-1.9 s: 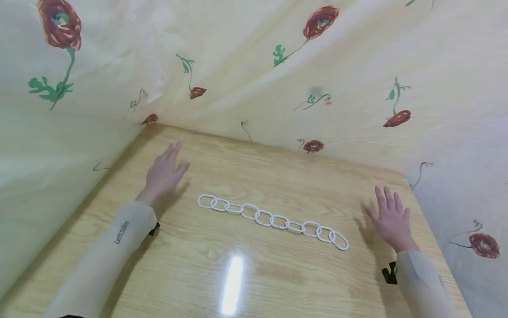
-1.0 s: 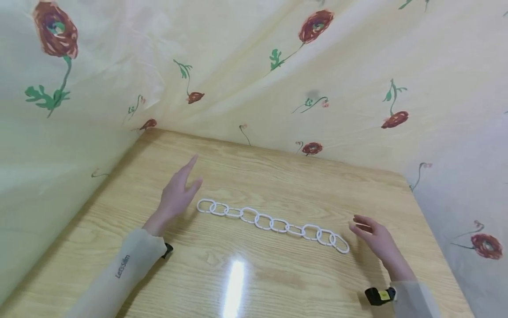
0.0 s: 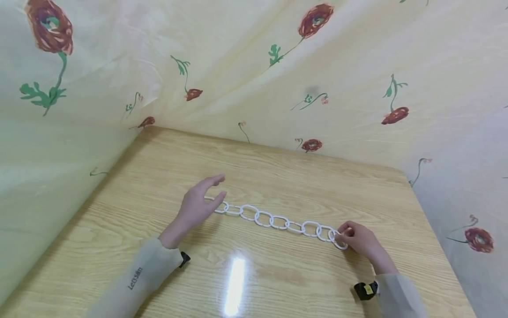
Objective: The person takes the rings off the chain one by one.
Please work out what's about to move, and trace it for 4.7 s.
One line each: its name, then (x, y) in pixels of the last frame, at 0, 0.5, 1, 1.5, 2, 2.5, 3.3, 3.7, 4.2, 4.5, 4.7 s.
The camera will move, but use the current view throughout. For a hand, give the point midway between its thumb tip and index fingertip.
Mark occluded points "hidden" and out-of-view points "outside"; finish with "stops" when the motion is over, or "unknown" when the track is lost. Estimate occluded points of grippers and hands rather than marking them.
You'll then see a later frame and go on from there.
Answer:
white plastic ring chain: (263, 218) (263, 218) (261, 218) (263, 217) (254, 211) (251, 210) (246, 212) (246, 213) (242, 215) (239, 213) (238, 213)
white plastic ring: (338, 239) (327, 239) (314, 241) (297, 238) (287, 234) (274, 225) (270, 213) (273, 204) (282, 200) stops
white plastic ring: (325, 233) (321, 237) (311, 242) (295, 240) (284, 236) (272, 233) (268, 228) (269, 220) (269, 214) (269, 210) (268, 209)
left hand: (233, 185) (244, 196) (259, 206) (281, 218) (290, 222) (288, 218) (285, 221) (285, 226) (280, 221) (276, 214) (274, 212)
right hand: (346, 235) (338, 235) (324, 237) (308, 234) (299, 230) (286, 223) (281, 210) (286, 202) (295, 198) stops

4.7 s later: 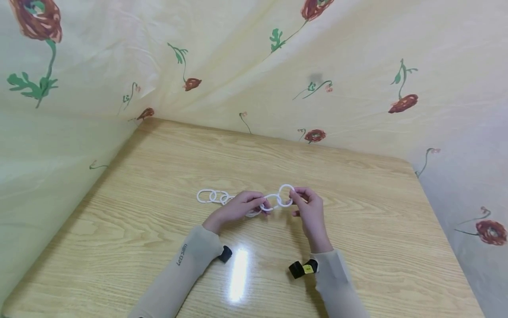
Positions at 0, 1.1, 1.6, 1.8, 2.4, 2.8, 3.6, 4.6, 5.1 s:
white plastic ring: (287, 195) (278, 205) (279, 205) (280, 206) (277, 209) stops
right hand: (299, 191) (288, 198) (289, 199) (290, 199) (287, 203) (285, 205) stops

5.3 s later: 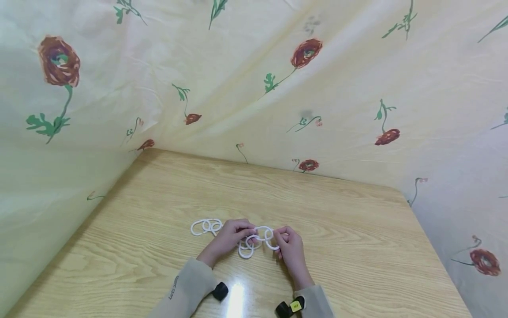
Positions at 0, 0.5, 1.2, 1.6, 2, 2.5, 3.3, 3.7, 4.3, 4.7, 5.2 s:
white plastic ring: (273, 238) (277, 235) (280, 229) (287, 225) (299, 222) (305, 221) stops
right hand: (282, 233) (288, 229) (292, 226) (300, 223) (311, 220) (317, 219) (321, 219) (320, 221) stops

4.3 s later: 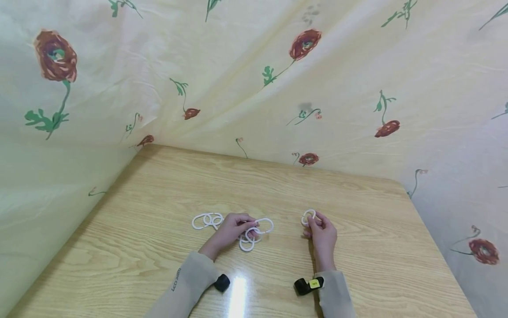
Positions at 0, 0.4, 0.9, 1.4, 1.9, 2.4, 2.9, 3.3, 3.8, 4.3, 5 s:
right hand: (319, 214) (319, 216) (318, 217) (317, 219) (318, 219) (318, 219) (318, 219) (317, 217) (317, 212) (312, 213) (291, 223)

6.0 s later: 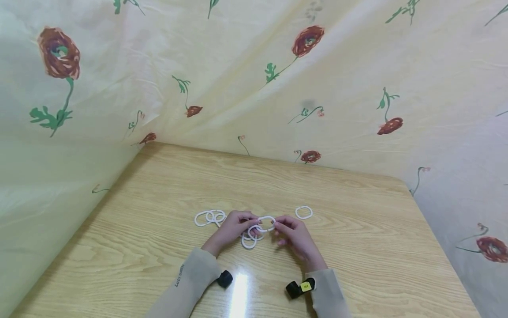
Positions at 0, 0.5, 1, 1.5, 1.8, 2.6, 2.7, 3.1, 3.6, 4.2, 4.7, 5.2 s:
white plastic ring: (267, 223) (268, 221) (269, 218) (269, 217) (269, 217) (269, 215) (269, 215) (269, 214) (271, 214) stops

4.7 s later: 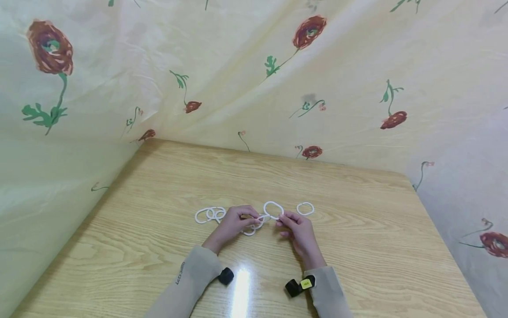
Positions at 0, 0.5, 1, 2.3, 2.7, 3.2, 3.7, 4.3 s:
white plastic ring: (274, 210) (274, 210) (276, 209) (291, 210) (303, 210) (309, 211) (312, 213) (313, 216)
right hand: (288, 216) (289, 216) (291, 215) (306, 209) (318, 208) (325, 209) (327, 210) (328, 212)

